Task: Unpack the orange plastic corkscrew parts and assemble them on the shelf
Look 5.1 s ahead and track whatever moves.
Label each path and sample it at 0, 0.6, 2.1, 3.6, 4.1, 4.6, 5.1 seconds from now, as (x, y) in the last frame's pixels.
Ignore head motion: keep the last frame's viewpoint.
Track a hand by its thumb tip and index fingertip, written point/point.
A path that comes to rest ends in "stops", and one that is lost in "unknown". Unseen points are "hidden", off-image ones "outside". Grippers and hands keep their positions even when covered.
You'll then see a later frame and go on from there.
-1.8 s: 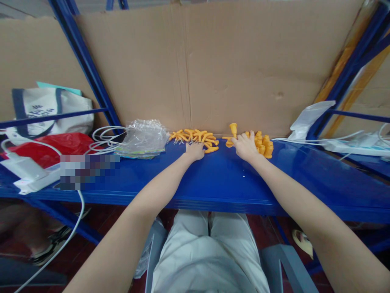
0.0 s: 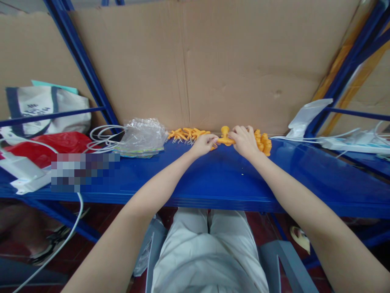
orange plastic corkscrew sleeve: (225, 133) (226, 156) (224, 136) (229, 142) stops
orange T-handle with metal screw: (225, 142) (222, 163) (212, 132) (218, 134) stops
left hand: (219, 138)/(220, 143) (226, 162)/(220, 160) (208, 136)/(215, 131) (214, 140)/(222, 134) (214, 141)/(223, 137) (214, 140)/(225, 128) (214, 136)/(226, 121)
right hand: (232, 136)/(226, 135) (224, 148)/(224, 151) (224, 138)/(220, 135) (225, 144)/(225, 146) stops

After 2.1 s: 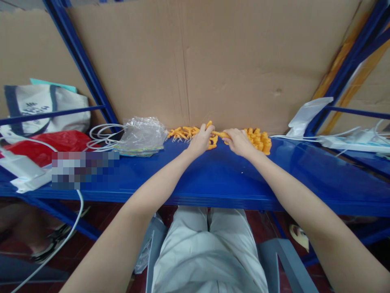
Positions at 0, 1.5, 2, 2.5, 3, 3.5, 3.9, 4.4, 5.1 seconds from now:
orange plastic corkscrew sleeve: (224, 135) (229, 141) (228, 141) (228, 142) (228, 141) (225, 146) (224, 145) (223, 144) (223, 141)
orange T-handle with metal screw: (211, 130) (217, 133) (217, 133) (218, 134) (217, 135) (216, 143) stops
left hand: (208, 135)/(214, 130) (214, 138)/(222, 133) (213, 140)/(223, 135) (214, 139)/(225, 127) (214, 135)/(225, 120) (210, 150)/(215, 130) (210, 146)/(214, 133) (208, 145)/(212, 127) (210, 147)/(212, 144)
right hand: (224, 137)/(220, 133) (224, 142)/(225, 145) (226, 141)/(227, 143) (227, 143)/(228, 143) (226, 142)/(227, 143) (227, 145)/(228, 145) (220, 146)/(226, 142) (220, 146)/(224, 143) (223, 141)/(221, 139)

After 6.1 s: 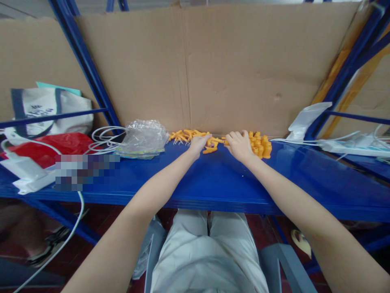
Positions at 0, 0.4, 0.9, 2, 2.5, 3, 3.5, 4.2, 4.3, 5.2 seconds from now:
orange plastic corkscrew sleeve: (229, 142) (231, 140) (236, 145) hidden hidden hidden hidden hidden hidden hidden
orange T-handle with metal screw: (207, 136) (204, 136) (189, 130) (198, 127) (197, 132) hidden hidden hidden hidden hidden
orange plastic corkscrew sleeve: hidden (228, 144) (228, 144) (228, 144) (228, 144) (228, 144) (228, 144) (228, 144) (228, 145) (231, 135)
orange T-handle with metal screw: (228, 138) (228, 138) (228, 138) (228, 138) (228, 138) (228, 138) (228, 138) (228, 138) (229, 139) (217, 137)
left hand: (212, 135)/(212, 141) (205, 133)/(206, 136) (194, 130)/(193, 130) (198, 125)/(198, 124) (198, 130)/(198, 129) (200, 133)/(196, 127) (197, 133)/(195, 129) (226, 147)/(232, 141) (227, 145)/(231, 142) (222, 137)/(226, 136)
right hand: (225, 142)/(224, 139) (229, 141)/(227, 139) (236, 139)/(236, 138) (232, 152)/(226, 145) (233, 153)/(225, 147) (232, 154)/(225, 147) (232, 154)/(226, 147) (233, 153)/(229, 146) (234, 154)/(230, 148) (226, 140)/(226, 133)

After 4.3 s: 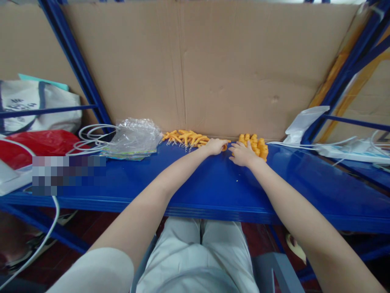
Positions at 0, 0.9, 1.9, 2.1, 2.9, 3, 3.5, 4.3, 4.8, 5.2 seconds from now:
orange plastic corkscrew sleeve: (224, 147) (226, 137) (219, 144) (219, 145) (218, 149) (217, 148) (217, 147) (218, 149) (226, 142) (238, 139)
orange T-handle with metal screw: (225, 141) (212, 139) (206, 145) (207, 146) (209, 148) (209, 148) (209, 146) (209, 148) (206, 147) (204, 144)
left hand: (223, 147)/(227, 144) (218, 139)/(222, 138) (207, 145)/(210, 144) (207, 146)/(210, 146) (210, 150)/(211, 152) (210, 150)/(212, 151) (213, 149)/(211, 154) (209, 150)/(209, 153) (207, 148)/(207, 147) (203, 144)/(207, 143)
right hand: (230, 156)/(226, 150) (222, 142)/(222, 135) (218, 144)/(217, 142) (218, 148)/(217, 142) (216, 150)/(212, 146) (217, 150)/(213, 146) (220, 145)/(214, 145) (216, 150)/(214, 147) (227, 144)/(223, 139) (235, 139)/(233, 134)

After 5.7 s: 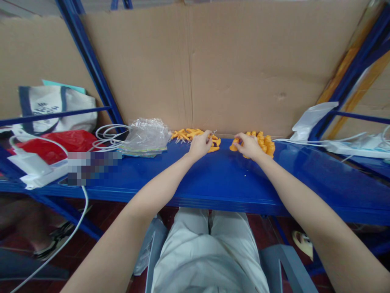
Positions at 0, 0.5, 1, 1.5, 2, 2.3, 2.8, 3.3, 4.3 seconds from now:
orange T-handle with metal screw: (209, 139) (205, 128) (204, 134) (204, 134) hidden hidden hidden hidden hidden
orange T-handle with metal screw: hidden hidden hidden hidden hidden (204, 139) (209, 140) (213, 145) (211, 148)
left hand: (209, 139)/(213, 135) (208, 137)/(211, 134) (207, 143)/(206, 137) (209, 144)/(207, 139) (201, 147)/(207, 146) (205, 138)/(208, 138) (211, 138)/(209, 141) (214, 150)/(212, 148) (213, 150)/(211, 147)
right hand: (235, 142)/(233, 139) (236, 144)/(233, 143) (235, 149)/(230, 141) (234, 149)/(230, 141) (234, 150)/(230, 139) (233, 150)/(230, 140) (233, 150)/(230, 140) (234, 150)/(231, 140) (230, 149)/(226, 146)

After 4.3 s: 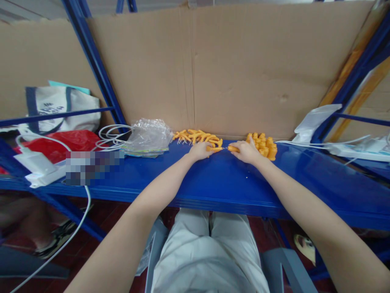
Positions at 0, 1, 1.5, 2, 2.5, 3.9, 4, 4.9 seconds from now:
orange plastic corkscrew sleeve: (234, 149) (232, 147) stops
right hand: (232, 151)/(227, 147) (231, 151)/(222, 138) (236, 147)/(230, 132) (231, 146)/(230, 138) (232, 149)/(231, 144) (229, 148)/(231, 145) (230, 149)/(230, 144) (231, 138)/(235, 150)

